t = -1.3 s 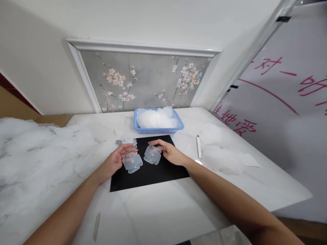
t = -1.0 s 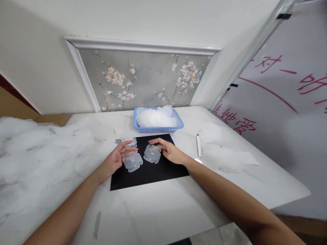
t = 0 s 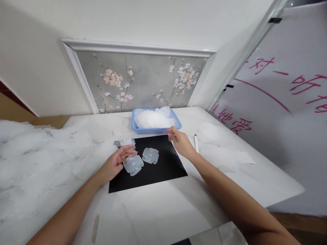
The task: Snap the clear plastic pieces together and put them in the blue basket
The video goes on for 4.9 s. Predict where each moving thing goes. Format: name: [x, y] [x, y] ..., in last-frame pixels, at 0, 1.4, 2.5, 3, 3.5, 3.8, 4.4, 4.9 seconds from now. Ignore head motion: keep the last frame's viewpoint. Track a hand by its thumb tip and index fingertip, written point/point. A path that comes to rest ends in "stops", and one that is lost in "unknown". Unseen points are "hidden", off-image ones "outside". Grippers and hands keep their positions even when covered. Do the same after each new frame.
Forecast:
stack of clear plastic pieces: hidden [145, 159] [161, 165] [172, 164] [171, 166] [170, 165] [173, 161] [168, 163]
clear plastic piece: hidden hidden [142, 157] [149, 158] [149, 159] [149, 159] hidden hidden
clear plastic piece: hidden hidden [124, 157] [129, 161] [130, 161] [132, 164] [152, 157] [153, 160]
left hand: [126, 166]/[134, 147] [132, 163]/[136, 153] [124, 149]/[120, 152] [125, 153]/[129, 148] [122, 171]/[134, 149] [132, 171]/[138, 156] [126, 150]/[131, 147] [121, 146]/[131, 147]
right hand: [167, 134]/[164, 136] [138, 151]/[138, 149] [146, 155]/[147, 156] [158, 156]/[150, 149] [157, 158]/[149, 154] [154, 157]/[151, 156] [154, 151]/[151, 149] [152, 152]/[155, 153]

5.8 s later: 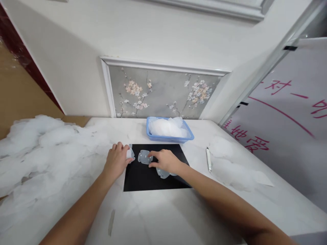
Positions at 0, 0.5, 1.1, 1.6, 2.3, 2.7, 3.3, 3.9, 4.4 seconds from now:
stack of clear plastic pieces: [165, 172] [177, 168] [182, 166] [170, 176] [184, 168] [181, 165] [176, 176] [180, 173] [184, 169]
clear plastic piece: [145, 157] [158, 160] [169, 159] hidden hidden hidden hidden hidden hidden
clear plastic piece: [130, 154] [130, 154] [145, 161] [145, 161] [164, 161] hidden hidden hidden hidden
clear plastic piece: hidden hidden hidden hidden [145, 166] [148, 164] [150, 163] [157, 160] [163, 159]
left hand: [131, 158]/[130, 151] [130, 156]/[130, 156] [144, 159]/[148, 155] [144, 162]/[147, 152] [142, 158]/[148, 154] [143, 157]/[144, 152] [144, 157]/[145, 151] [141, 163]/[143, 149] [141, 162]/[144, 152]
right hand: [149, 164]/[150, 159] [162, 155]/[161, 157] [168, 150]/[165, 152] [153, 168]/[150, 163] [167, 156]/[163, 154] [167, 149]/[168, 155] [162, 165]/[154, 162] [164, 161]/[164, 161] [167, 156]/[166, 155]

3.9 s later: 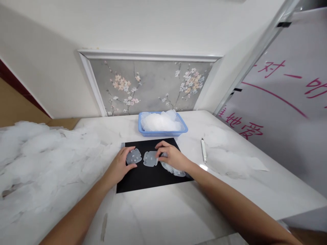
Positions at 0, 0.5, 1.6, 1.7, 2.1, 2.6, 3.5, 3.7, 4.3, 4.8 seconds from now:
stack of clear plastic pieces: [174, 169] [177, 165] [178, 168] [178, 171] [174, 170] [172, 168] [176, 163] [179, 163] [170, 166] [162, 170]
clear plastic piece: [150, 159] [157, 156] hidden hidden hidden hidden hidden hidden hidden hidden
clear plastic piece: [134, 157] [134, 156] [140, 151] [147, 155] [149, 160] [149, 157] [150, 158] [150, 158] hidden hidden
clear plastic piece: hidden hidden hidden hidden hidden hidden [133, 145] [134, 155] [139, 156] [141, 159]
left hand: [134, 163]/[135, 149] [134, 162]/[136, 152] [136, 155]/[138, 155] [140, 160]/[143, 162] [141, 164]/[145, 166] [139, 148]/[142, 149] [137, 143]/[133, 136] [135, 152]/[133, 146] [127, 144]/[138, 145] [129, 145]/[141, 146]
right hand: [157, 159]/[157, 159] [160, 153]/[159, 152] [158, 148]/[155, 158] [155, 151]/[152, 159] [154, 156]/[153, 160] [153, 153]/[152, 157] [157, 144]/[154, 154] [159, 143]/[154, 154] [156, 149]/[164, 152] [150, 164]/[144, 156]

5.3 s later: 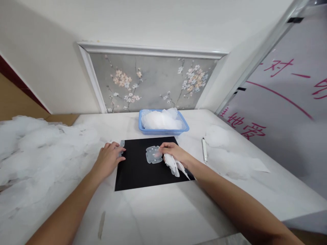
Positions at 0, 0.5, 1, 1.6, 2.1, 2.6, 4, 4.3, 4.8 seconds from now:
stack of clear plastic pieces: [175, 165] [171, 165] [169, 173] [163, 174] [175, 166] [175, 165] [177, 168] [180, 167] [174, 167]
clear plastic piece: hidden [129, 163] [141, 162] [141, 162] [151, 155] [151, 155] hidden hidden hidden
clear plastic piece: hidden hidden hidden hidden hidden [127, 158] [150, 162] [152, 162] hidden
clear plastic piece: hidden hidden hidden hidden hidden hidden [122, 144] [129, 148] [137, 157]
left hand: [123, 155]/[125, 151] [131, 149]/[128, 153] [137, 149]/[134, 156] [137, 149]/[134, 156] [115, 157]/[116, 158] [128, 150]/[122, 153] [119, 148]/[123, 147] [125, 147]/[130, 148] [135, 154]/[137, 149]
right hand: [158, 150]/[160, 151] [156, 147]/[158, 151] [154, 162]/[148, 149] [152, 166]/[144, 162] [157, 153]/[154, 151] [156, 154]/[154, 150] [158, 158]/[152, 153] [165, 157]/[152, 153] [157, 153]/[157, 154]

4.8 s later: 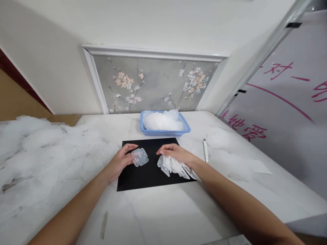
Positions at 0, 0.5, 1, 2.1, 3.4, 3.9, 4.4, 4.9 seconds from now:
stack of clear plastic pieces: [176, 167] [171, 170] [172, 170] [179, 167] [170, 170] [178, 166] stops
clear plastic piece: [139, 157] [141, 160] [151, 157] [155, 157] hidden hidden hidden hidden
clear plastic piece: hidden hidden hidden [136, 151] [145, 157] [154, 155] [154, 157] [159, 154]
clear plastic piece: hidden hidden hidden hidden hidden [123, 161] [124, 161] [139, 160]
left hand: [137, 154]/[139, 149] [140, 158]/[142, 149] [121, 150]/[123, 145] [135, 150]/[137, 150] [137, 160]/[143, 147] [122, 164]/[125, 159] [127, 152]/[123, 155] [138, 151]/[139, 150]
right hand: [159, 153]/[159, 154] [159, 158]/[152, 153] [156, 157]/[154, 158] [163, 157]/[157, 152] [154, 154]/[151, 156] [160, 153]/[161, 156] [160, 155]/[162, 157] [161, 154]/[169, 153]

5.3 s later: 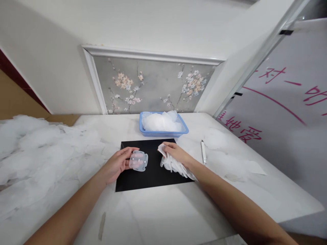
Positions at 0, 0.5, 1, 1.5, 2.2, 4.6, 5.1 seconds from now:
blue plastic basket: [163, 125] [163, 125] [163, 125] [163, 125] [163, 125] outside outside
stack of clear plastic pieces: [175, 164] [168, 175] [172, 172] [184, 140] hidden hidden hidden
clear plastic piece: [138, 161] [143, 161] [146, 164] [138, 156] hidden hidden hidden
left hand: [134, 148]/[139, 150] [137, 150]/[142, 149] [143, 159]/[145, 153] [135, 146]/[138, 144] [155, 119]/[152, 111] unknown
right hand: [159, 147]/[161, 151] [152, 164]/[146, 158] [153, 152]/[150, 155] [174, 120]/[174, 126] [153, 112]/[153, 116] outside outside

